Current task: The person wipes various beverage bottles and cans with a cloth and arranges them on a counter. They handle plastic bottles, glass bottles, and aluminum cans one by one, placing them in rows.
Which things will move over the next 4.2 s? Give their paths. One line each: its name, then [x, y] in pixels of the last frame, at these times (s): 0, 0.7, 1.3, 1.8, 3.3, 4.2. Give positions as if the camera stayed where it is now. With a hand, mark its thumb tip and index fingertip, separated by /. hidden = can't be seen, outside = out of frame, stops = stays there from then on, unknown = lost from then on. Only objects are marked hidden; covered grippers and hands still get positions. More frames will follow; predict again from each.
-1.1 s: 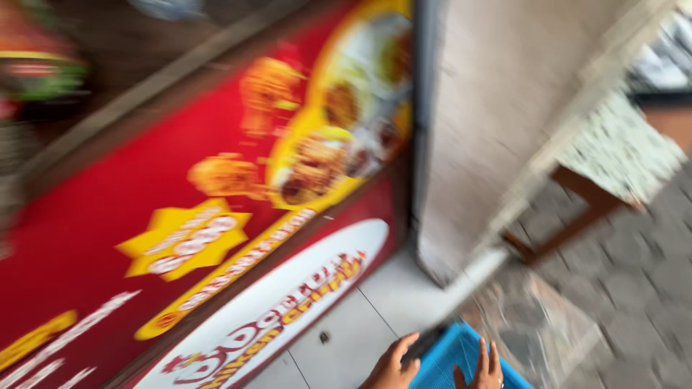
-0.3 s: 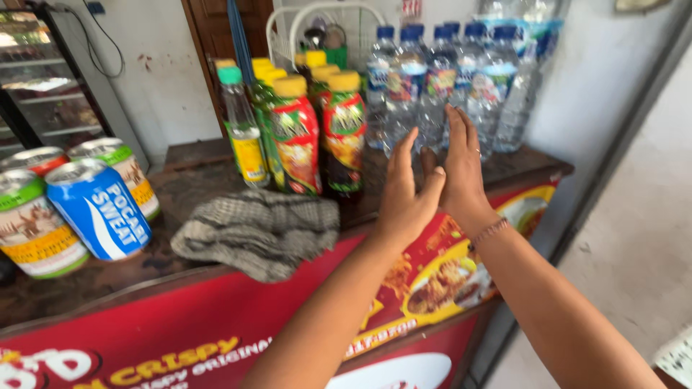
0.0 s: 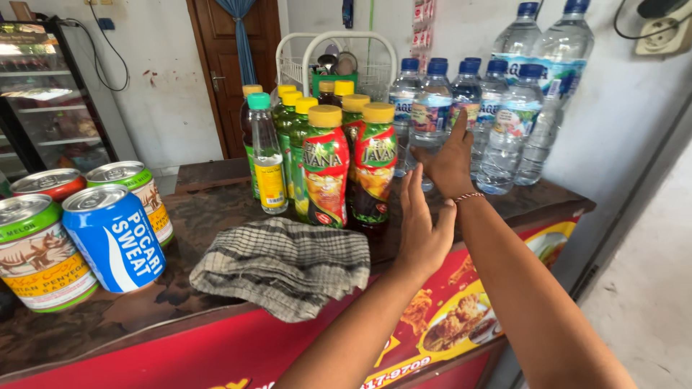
small water bottle with blue cap and colorful label: [429, 121] [449, 137] outside outside hidden hidden
small Aqua water bottle with blue cap and blue label: [403, 116] [403, 116] [403, 116] [403, 116] [403, 116] [389, 115]
left hand: [450, 201]/[416, 165] [446, 207]/[414, 167] outside outside [481, 369]/[490, 339] [418, 211]/[405, 170]
right hand: [413, 153]/[468, 109] [425, 163]/[473, 135] outside outside [533, 338]/[559, 309] [389, 127]/[418, 88]

